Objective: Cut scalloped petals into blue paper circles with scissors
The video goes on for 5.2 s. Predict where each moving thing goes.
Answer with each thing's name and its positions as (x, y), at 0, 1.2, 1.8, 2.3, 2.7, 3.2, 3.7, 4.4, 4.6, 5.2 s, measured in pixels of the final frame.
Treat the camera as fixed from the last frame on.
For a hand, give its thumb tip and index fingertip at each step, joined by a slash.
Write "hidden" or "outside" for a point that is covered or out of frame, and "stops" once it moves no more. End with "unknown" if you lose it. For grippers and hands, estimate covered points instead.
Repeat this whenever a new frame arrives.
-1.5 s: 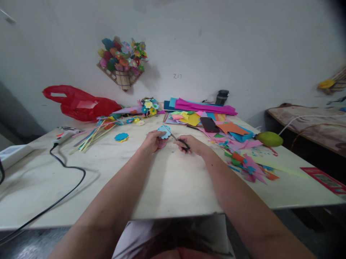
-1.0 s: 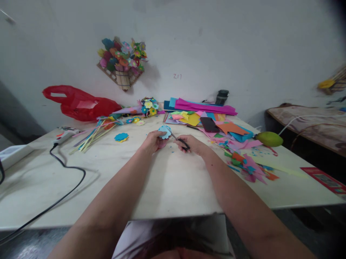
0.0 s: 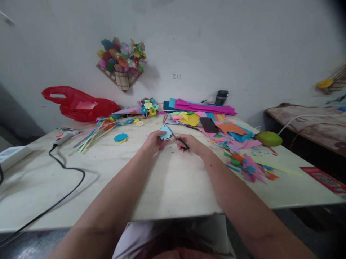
light blue scalloped paper circle: (166, 132) (172, 135) (171, 135) (170, 135) (169, 134) (168, 135) (175, 144) (173, 136) (172, 135) (164, 129)
black-handled scissors: (177, 139) (179, 138) (179, 138) (178, 138) (177, 138) (180, 135) (182, 130) (183, 131) (183, 130) (178, 137)
left hand: (166, 134)/(167, 130) (171, 134)/(168, 133) (171, 134)/(167, 133) (170, 134)/(166, 133) (168, 134)/(166, 133) (168, 135)/(163, 135) (177, 142)/(172, 142) (175, 140)/(173, 137) (174, 138)/(172, 136) (168, 132)/(165, 130)
right hand: (173, 142)/(173, 143) (174, 140)/(176, 142) (174, 140)/(176, 142) (173, 140)/(176, 142) (174, 141)/(175, 142) (174, 140)/(177, 138) (175, 137)/(178, 131) (175, 137)/(180, 132) (174, 136)/(180, 132) (172, 139)/(176, 143)

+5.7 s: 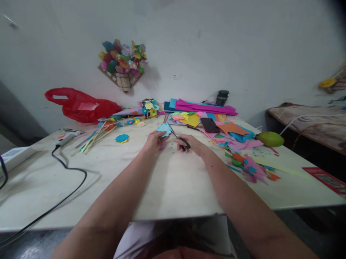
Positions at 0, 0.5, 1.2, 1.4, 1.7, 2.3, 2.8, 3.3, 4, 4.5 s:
light blue scalloped paper circle: (165, 129) (165, 129) (157, 125) (158, 126) (160, 128) stops
black-handled scissors: (178, 138) (177, 138) (169, 134) (170, 135) (173, 136) stops
left hand: (168, 133)/(165, 130) (168, 133)/(166, 130) (159, 129)/(158, 126) (160, 130)/(158, 127) (162, 131)/(161, 128) stops
right hand: (173, 141)/(177, 144) (173, 142)/(177, 144) (165, 139)/(170, 141) (166, 139)/(170, 143) (169, 140)/(173, 143) stops

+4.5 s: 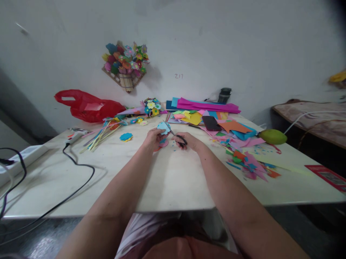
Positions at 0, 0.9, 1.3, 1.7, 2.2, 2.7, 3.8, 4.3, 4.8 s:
right hand: (171, 138)/(174, 142) (171, 139)/(173, 143) (171, 140)/(174, 143) (171, 140)/(175, 143) (171, 139)/(175, 143) (171, 139)/(175, 142) (170, 133)/(173, 138) stops

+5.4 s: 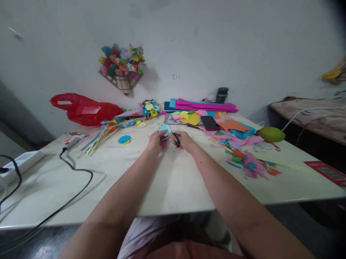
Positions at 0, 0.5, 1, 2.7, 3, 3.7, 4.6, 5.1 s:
light blue scalloped paper circle: (165, 129) (164, 130) (164, 132) (170, 134) (168, 133) (162, 127) stops
left hand: (167, 131)/(163, 131) (166, 132)/(162, 130) (165, 134)/(163, 131) (172, 138)/(168, 136) (171, 136)/(166, 136) (165, 130)/(160, 130) stops
right hand: (167, 135)/(170, 138) (165, 136)/(169, 139) (168, 135)/(171, 136) (171, 131)/(175, 129) (171, 135)/(174, 131) (169, 135)/(171, 139) stops

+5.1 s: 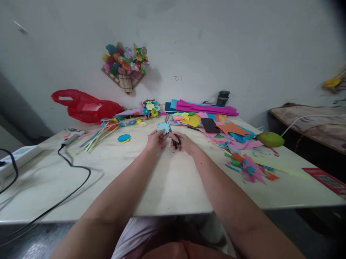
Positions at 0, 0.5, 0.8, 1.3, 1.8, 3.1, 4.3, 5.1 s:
right hand: (168, 134)/(170, 139) (168, 135)/(170, 139) (168, 136)/(170, 140) (168, 138)/(171, 141) (168, 138)/(171, 142) (169, 142)/(173, 145) (169, 141)/(173, 144) (170, 137)/(171, 140)

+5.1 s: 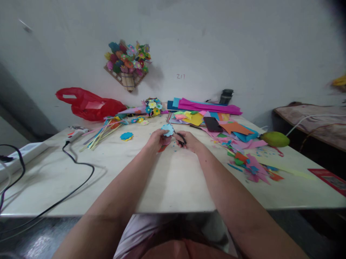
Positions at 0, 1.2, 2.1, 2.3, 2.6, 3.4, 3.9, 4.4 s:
light blue scalloped paper circle: (168, 129) hidden (168, 128) (168, 128) (166, 128) (168, 132) (173, 137) (172, 133)
black-handled scissors: (177, 134) (176, 133) (176, 133) (176, 133) (176, 133) (182, 130) stops
right hand: (172, 135)/(174, 138) (171, 133)/(174, 137) (170, 135)/(173, 137) (170, 136)/(173, 137) (169, 136)/(173, 137) (176, 132)/(179, 130) stops

